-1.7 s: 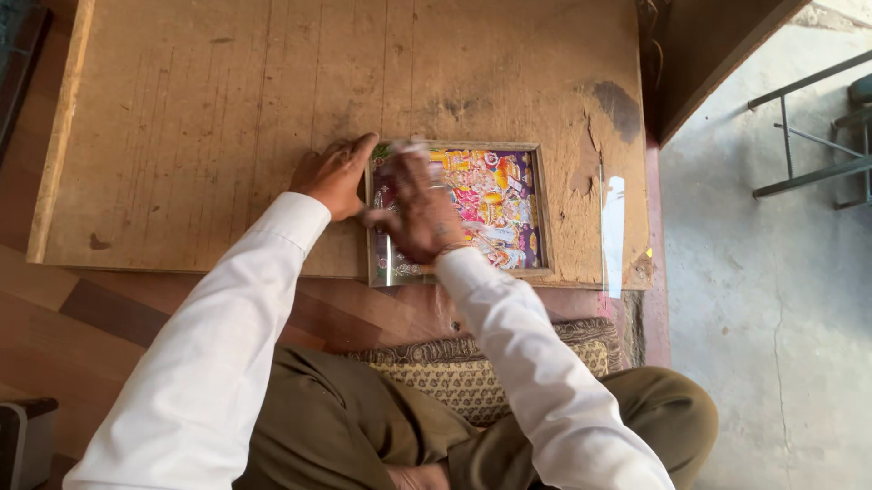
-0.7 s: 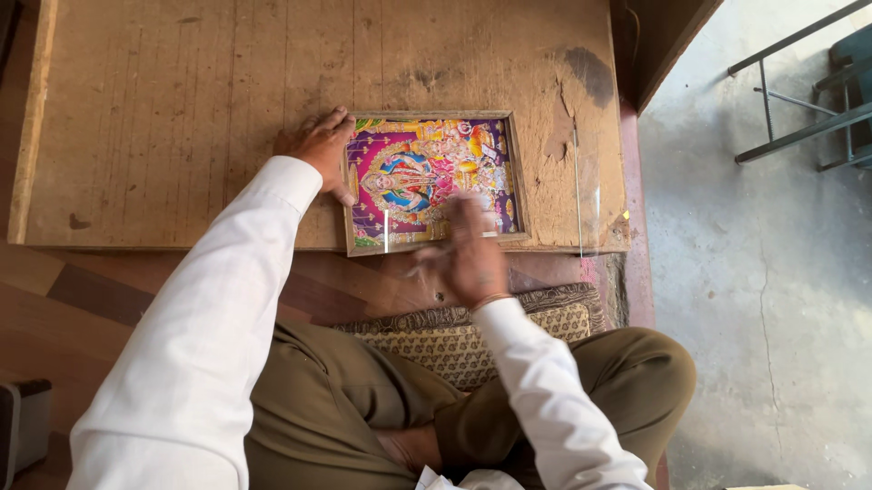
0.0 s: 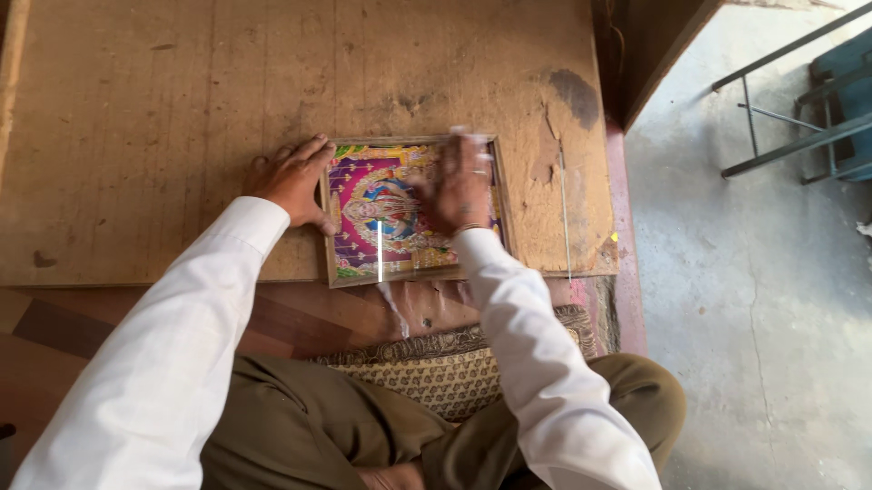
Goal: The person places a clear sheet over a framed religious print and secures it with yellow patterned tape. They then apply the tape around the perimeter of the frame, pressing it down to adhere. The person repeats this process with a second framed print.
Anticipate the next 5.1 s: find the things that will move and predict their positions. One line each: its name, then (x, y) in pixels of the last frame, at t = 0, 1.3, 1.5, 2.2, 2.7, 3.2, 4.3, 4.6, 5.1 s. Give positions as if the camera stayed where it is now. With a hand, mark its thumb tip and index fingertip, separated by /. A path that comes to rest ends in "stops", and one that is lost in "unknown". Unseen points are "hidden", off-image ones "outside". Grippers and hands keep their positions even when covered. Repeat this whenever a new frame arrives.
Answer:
crumpled white paper: (466, 140) (505, 275) (380, 306) (366, 329) stops
roll of yellow patterned tape: hidden hidden (252, 228) (252, 228) (252, 228) (323, 245) (379, 322) (296, 299) (293, 297)
left hand: (330, 236)/(329, 143) (334, 221)/(330, 135) (341, 217)/(339, 165) (346, 276)/(341, 258) (315, 264)/(297, 251) (324, 266)/(316, 252) (398, 331)/(372, 326) (326, 302)/(288, 308) (321, 290)/(311, 282)
right hand: (402, 176)/(449, 129) (493, 291)/(505, 268) (389, 320)/(388, 289) (502, 258)/(507, 241) (496, 256)/(506, 237) (453, 310)/(455, 286) (473, 285)/(471, 285) (515, 264)/(517, 267) (513, 259)/(513, 266)

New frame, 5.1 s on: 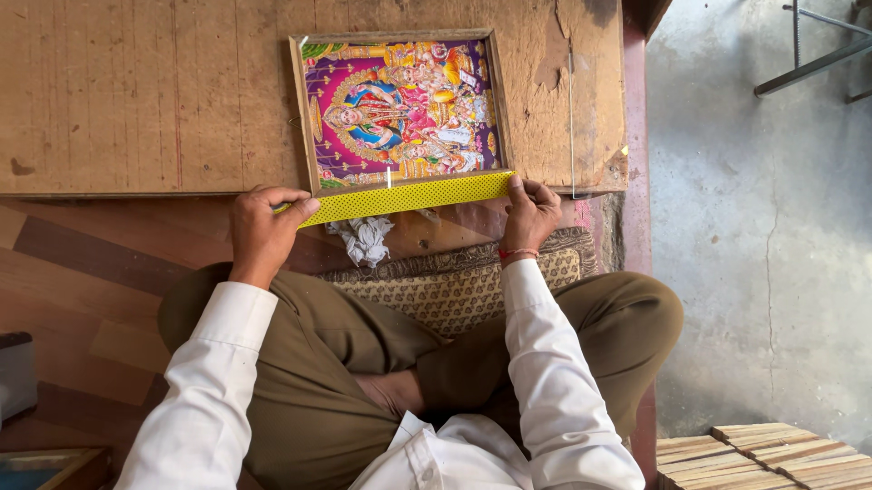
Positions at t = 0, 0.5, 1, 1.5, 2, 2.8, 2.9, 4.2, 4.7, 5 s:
roll of yellow patterned tape: (286, 208) (284, 208) (295, 208) (302, 203) (300, 206) (311, 205) (313, 203) hidden hidden hidden
left hand: (315, 201)/(304, 195) (314, 200)/(302, 195) (321, 205)/(310, 197) (321, 197)/(310, 197) (318, 199)/(309, 198) (322, 193)/(314, 193) (324, 194)/(314, 193) (328, 186)/(313, 147) (372, 201)/(344, 151) (390, 203)/(345, 152)
right hand: (516, 175)/(516, 184) (517, 175)/(516, 186) (521, 171)/(519, 179) (520, 170)/(524, 164) (519, 170)/(522, 167) (500, 172)/(511, 161) (406, 222)/(403, 183) (473, 174)/(501, 145) (481, 188)/(497, 144) (463, 189)/(496, 141)

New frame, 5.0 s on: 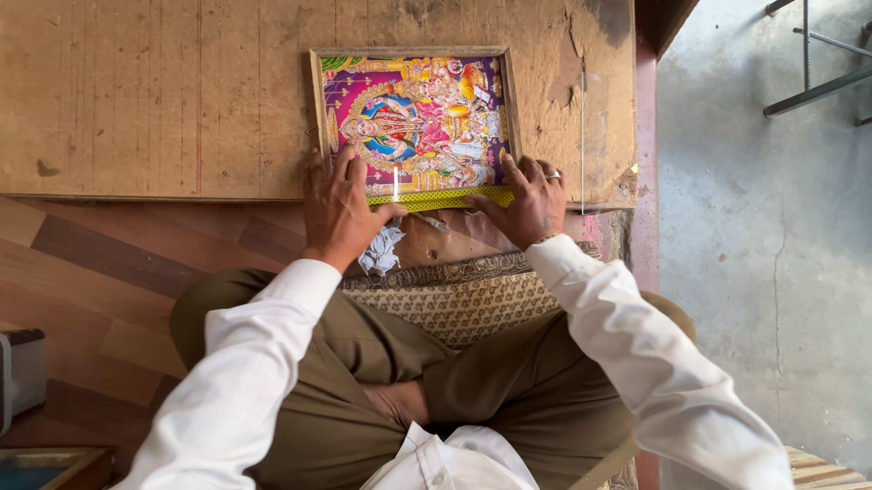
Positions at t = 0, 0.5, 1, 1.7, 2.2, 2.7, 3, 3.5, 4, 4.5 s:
wood-framed religious print: (416, 125) (416, 125) (418, 127) (480, 173) (429, 232) (448, 237) (451, 245) (439, 256) (450, 252) (465, 243)
roll of yellow patterned tape: hidden hidden hidden (445, 282) (489, 266) (540, 247) (576, 233) (571, 241) (567, 238) (572, 232)
left hand: (401, 212)/(359, 161) (383, 209)/(357, 162) (373, 201)/(357, 155) (414, 214)/(408, 207) (387, 213)/(289, 164) (375, 229)/(362, 217) (367, 227)/(368, 226) (356, 221)/(359, 230) (352, 225)/(355, 223) (385, 238)/(395, 216)
right hand: (473, 200)/(507, 154) (501, 193)/(505, 153) (525, 185)/(506, 152) (502, 203)/(499, 181) (501, 221)/(478, 197) (488, 230)/(468, 203) (464, 226)/(469, 214) (430, 248)/(431, 228) (414, 247)/(407, 228) (412, 251)/(405, 214)

